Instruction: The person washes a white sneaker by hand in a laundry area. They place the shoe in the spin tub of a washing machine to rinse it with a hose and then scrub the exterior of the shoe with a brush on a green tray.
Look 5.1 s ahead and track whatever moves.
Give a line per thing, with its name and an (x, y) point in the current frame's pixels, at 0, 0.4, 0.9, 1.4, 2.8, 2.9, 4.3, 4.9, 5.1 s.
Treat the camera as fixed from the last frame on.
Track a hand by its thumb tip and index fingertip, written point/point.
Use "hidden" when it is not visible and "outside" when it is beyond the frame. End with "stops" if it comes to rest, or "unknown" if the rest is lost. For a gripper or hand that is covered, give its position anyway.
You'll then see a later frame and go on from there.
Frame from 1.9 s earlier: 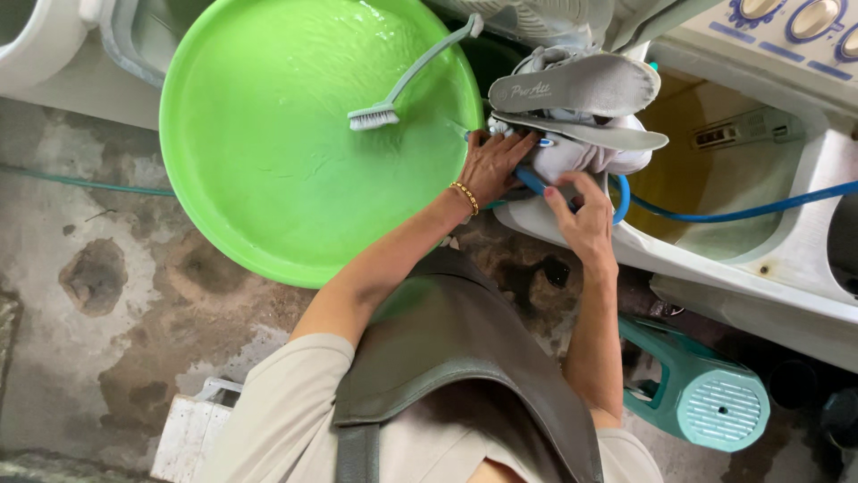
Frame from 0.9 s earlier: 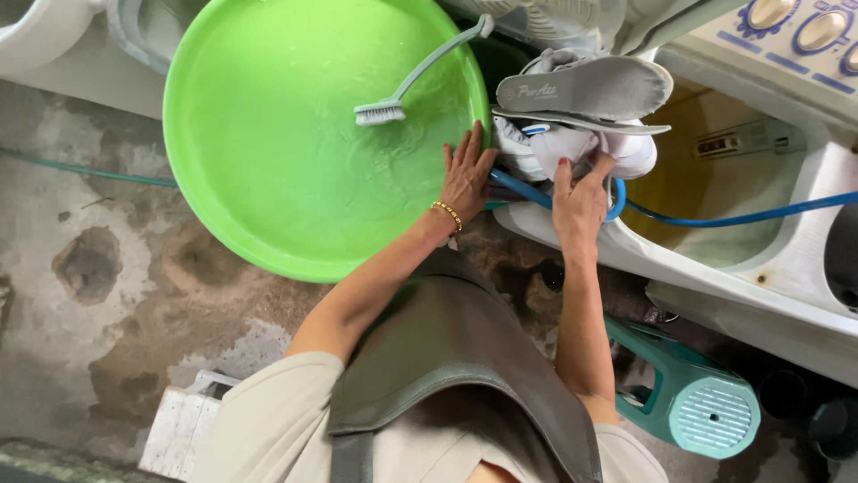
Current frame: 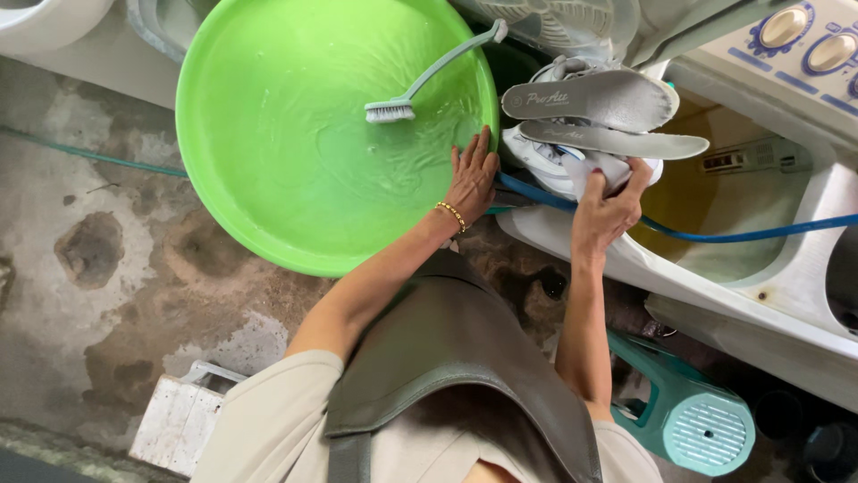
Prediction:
long-handled scrub brush: (429, 72) (429, 72) (429, 72) (429, 72) (429, 72) (429, 72) (429, 72) (449, 69) (516, 67)
white sneaker: (581, 164) (578, 157) (576, 150) (577, 137) hidden hidden hidden hidden hidden
gray insole: (590, 101) (591, 93) (586, 83) (578, 72) hidden hidden hidden hidden hidden
gray insole: (614, 141) (624, 122) (610, 109) (608, 98) hidden hidden hidden hidden hidden
blue hose: (643, 221) (643, 221) (643, 221) (643, 221) (641, 205) (643, 209) (594, 230) (608, 221) (612, 219)
left hand: (486, 186)/(494, 164) (490, 182)/(498, 163) (490, 183)/(498, 164) (491, 180)/(498, 158) (484, 169)/(488, 124) (487, 168)/(488, 125) (489, 130)/(496, 99) (430, 84)/(437, 68) (501, 85)/(507, 69)
right hand: (604, 174)/(629, 155) (618, 160)/(643, 137) (626, 155)/(653, 133) (634, 137)/(662, 111) (587, 181)/(596, 171) (592, 179)/(601, 171) (489, 184)/(514, 166) (477, 181)/(499, 166) (479, 180)/(501, 179)

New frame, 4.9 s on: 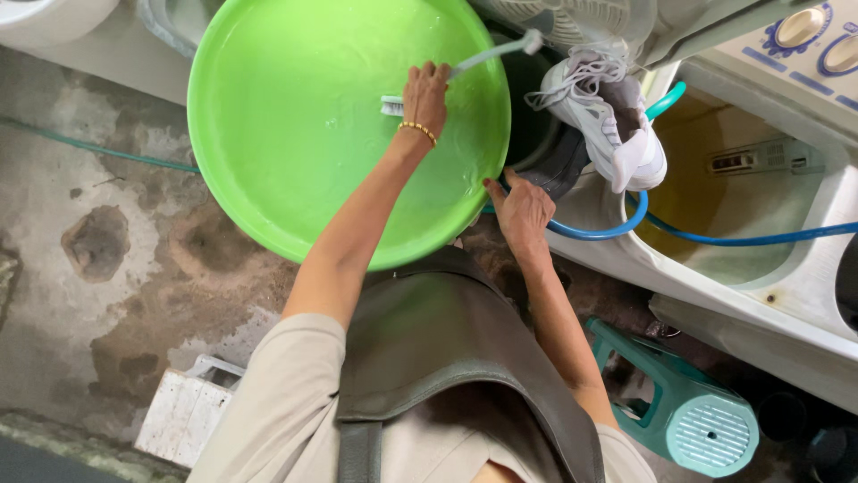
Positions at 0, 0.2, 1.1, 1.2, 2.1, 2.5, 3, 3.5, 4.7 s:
green plastic basin: (349, 117) (349, 117) (349, 117) (352, 120) (326, 141) (313, 177) (307, 153) (116, 121) outside
long-handled scrub brush: (460, 68) (531, 68) hidden hidden hidden hidden hidden hidden hidden
white sneaker: (610, 118) (610, 118) (610, 118) (610, 118) (610, 118) (610, 118) (610, 118) (610, 118) (564, 123)
blue hose: (623, 229) (624, 228) (619, 229) (618, 230) (627, 201) (627, 187) (631, 190) (623, 213) (597, 221)
left hand: (439, 83)/(447, 66) (512, 85)/(519, 69) (256, 152)/(183, 154) (245, 164)/(215, 165) (235, 151)/(203, 146) (280, 101)/(244, 92) (246, 76)/(213, 83) (21, 206)/(22, 203) (491, 119)/(521, 91)
right hand: (486, 183)/(508, 168) (488, 182)/(510, 181) (485, 183)/(510, 171) (486, 183)/(510, 171) (530, 141)/(538, 136) (527, 140)/(532, 134) (524, 151)/(533, 137) (537, 164)/(543, 156) (552, 188)/(563, 174)

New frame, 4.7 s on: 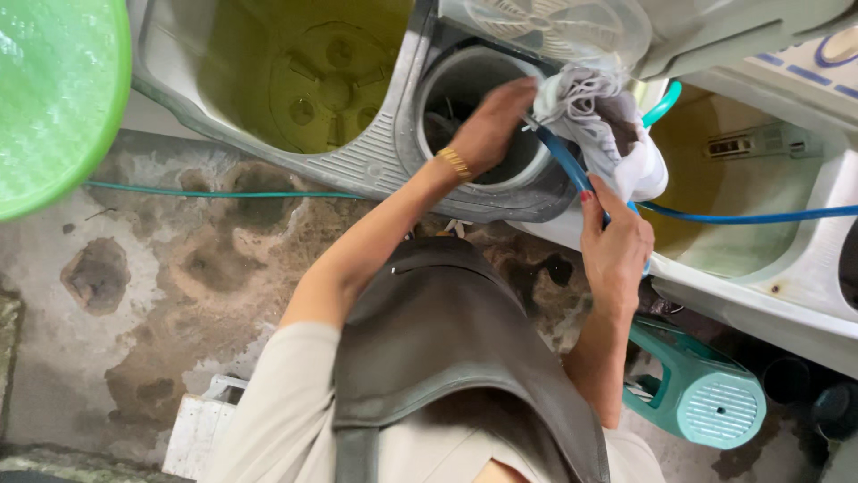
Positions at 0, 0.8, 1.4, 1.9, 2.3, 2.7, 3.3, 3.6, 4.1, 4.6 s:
white sneaker: (603, 130) (527, 117) (486, 130) (485, 111) (495, 123) (485, 131) (487, 126) (476, 129) (496, 130) (492, 125)
blue hose: (635, 221) (651, 255) (636, 242) (632, 238) (630, 237) (637, 239) (635, 231) stops
left hand: (508, 119)/(539, 89) (520, 135)/(519, 130) (487, 105)/(485, 102) (483, 89)/(493, 109) (490, 111)/(496, 120) (480, 120)/(483, 106) (496, 121)/(482, 101) (484, 109)/(478, 95) (488, 107)/(489, 90) (487, 89)/(488, 96)
right hand: (586, 192)/(596, 175) (584, 191)/(591, 178) (554, 191)/(560, 174) (559, 185)/(567, 164) (551, 191)/(558, 170) (558, 191)/(568, 171) (551, 184)/(558, 170) (555, 176)/(564, 161) stops

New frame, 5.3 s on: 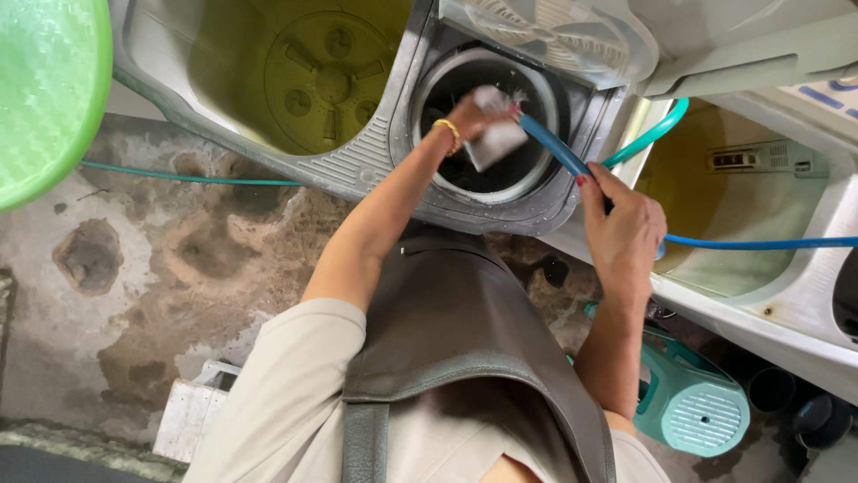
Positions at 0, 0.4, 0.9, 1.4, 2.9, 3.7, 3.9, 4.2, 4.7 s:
white sneaker: (493, 127) (498, 129) (486, 134) (481, 141) (462, 113) (469, 123) (485, 133) (481, 136) (467, 127)
blue hose: (662, 244) (663, 246) (646, 226) (643, 210) (619, 222) (611, 211) (609, 204) (605, 224) (628, 198)
left hand: (509, 107)/(496, 103) (483, 175)/(504, 160) (473, 174)/(497, 159) (473, 175)/(492, 158) (440, 94)/(446, 100) (481, 129)/(467, 125) (475, 124)/(479, 136) (497, 132)/(484, 112) (446, 150)/(461, 152)
right hand: (579, 178)/(591, 164) (572, 182)/(577, 171) (559, 157)/(563, 153) (549, 146)/(551, 145) (521, 197)/(534, 180) (479, 174)/(484, 136) (491, 169)/(480, 136) (476, 194)/(467, 162) (501, 162)/(494, 144)

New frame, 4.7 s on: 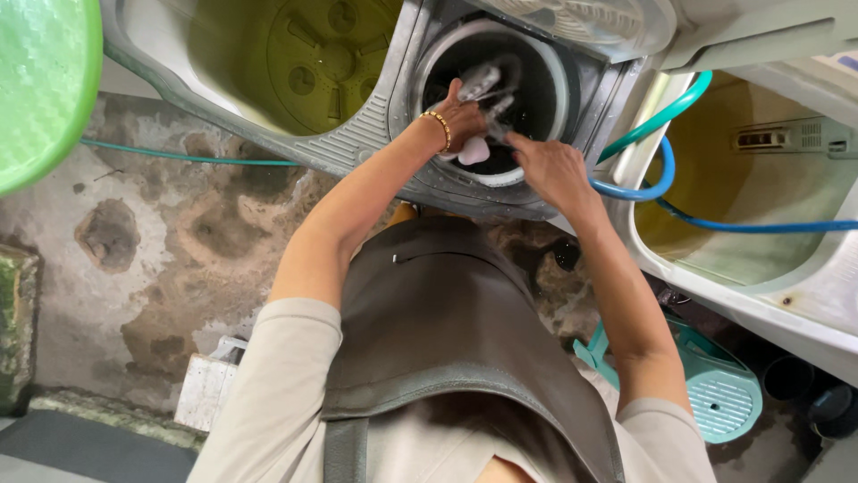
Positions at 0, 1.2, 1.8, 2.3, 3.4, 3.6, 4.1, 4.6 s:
white sneaker: (480, 114) (479, 115) (491, 100) (492, 87) (458, 82) (499, 111) (479, 135) (459, 146)
blue hose: (657, 189) (646, 178) (673, 192) (685, 207) (692, 191) (693, 183) (692, 142) (705, 107)
left hand: (459, 139)/(475, 141) (462, 139)/(462, 143) (491, 65)/(496, 74) (485, 66)/(482, 86) (473, 54)/(471, 69) (516, 121)/(512, 117) (480, 117)/(473, 112) (503, 106)/(502, 105)
right hand: (518, 154)/(510, 135) (517, 133)/(507, 127) (535, 141)/(532, 119) (552, 155)/(549, 135) (551, 152)/(545, 132) (545, 158)/(538, 140) (551, 133)/(537, 121) (550, 100)/(547, 108)

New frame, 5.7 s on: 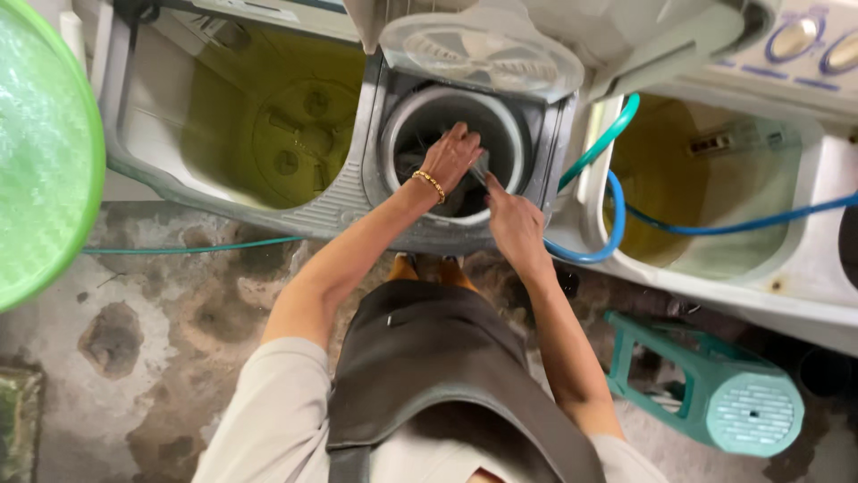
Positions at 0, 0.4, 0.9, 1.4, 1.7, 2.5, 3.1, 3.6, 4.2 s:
blue hose: (611, 244) (598, 234) (593, 221) (551, 287) (527, 264) (544, 236) (546, 266) (621, 357) (606, 369)
left hand: (477, 153)/(472, 151) (465, 171)/(478, 191) (465, 180)/(470, 195) (448, 178)/(448, 193) (432, 177)/(433, 191) (407, 168)/(409, 165) (407, 189)/(406, 202) (398, 202)/(408, 193) (482, 265)/(496, 230)
right hand: (493, 200)/(490, 174) (483, 186)/(486, 173) (466, 155)/(462, 163) (447, 170)/(434, 166) (463, 177)/(449, 168) (552, 243)/(568, 236) (542, 266)/(549, 256) (686, 284)/(691, 285) (658, 280)/(658, 276)

